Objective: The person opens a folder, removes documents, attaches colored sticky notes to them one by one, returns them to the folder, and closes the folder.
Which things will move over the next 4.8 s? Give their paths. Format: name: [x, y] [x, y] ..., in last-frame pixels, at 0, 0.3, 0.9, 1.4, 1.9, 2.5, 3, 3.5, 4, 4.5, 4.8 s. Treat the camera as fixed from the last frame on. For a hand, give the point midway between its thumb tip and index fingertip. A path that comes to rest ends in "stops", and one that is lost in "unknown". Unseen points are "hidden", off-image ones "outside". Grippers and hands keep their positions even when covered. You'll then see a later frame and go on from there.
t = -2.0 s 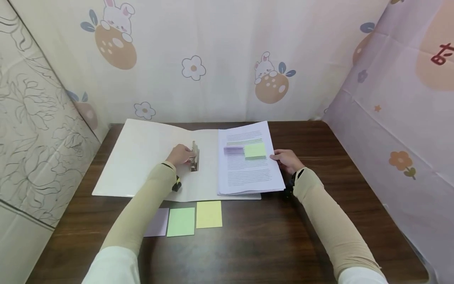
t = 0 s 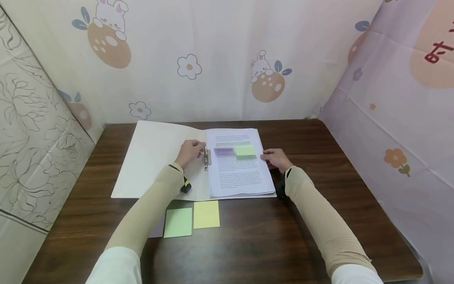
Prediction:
left hand: [211, 145] [211, 150] [208, 159] [209, 169] [210, 170] [208, 171] [179, 155] [133, 145] [131, 146] [148, 126] [182, 131]
right hand: [268, 155] [269, 158] [269, 162] [270, 162] [269, 162] [267, 165] [267, 165] [267, 165] [268, 164] [268, 162] [264, 151]

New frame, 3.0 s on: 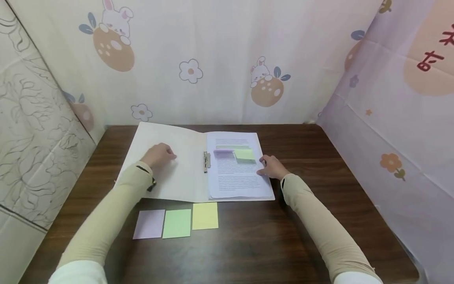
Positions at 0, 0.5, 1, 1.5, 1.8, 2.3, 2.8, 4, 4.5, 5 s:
white folder with metal clip: [199, 166] [199, 166] [201, 165] [200, 165] [202, 164] [206, 159] [233, 161] stops
left hand: [179, 157] [135, 146] [132, 147] [150, 127] [183, 133] [211, 140] [219, 157] [219, 164] stops
right hand: [266, 168] [266, 168] [267, 167] [267, 165] [263, 153] [249, 149] unknown

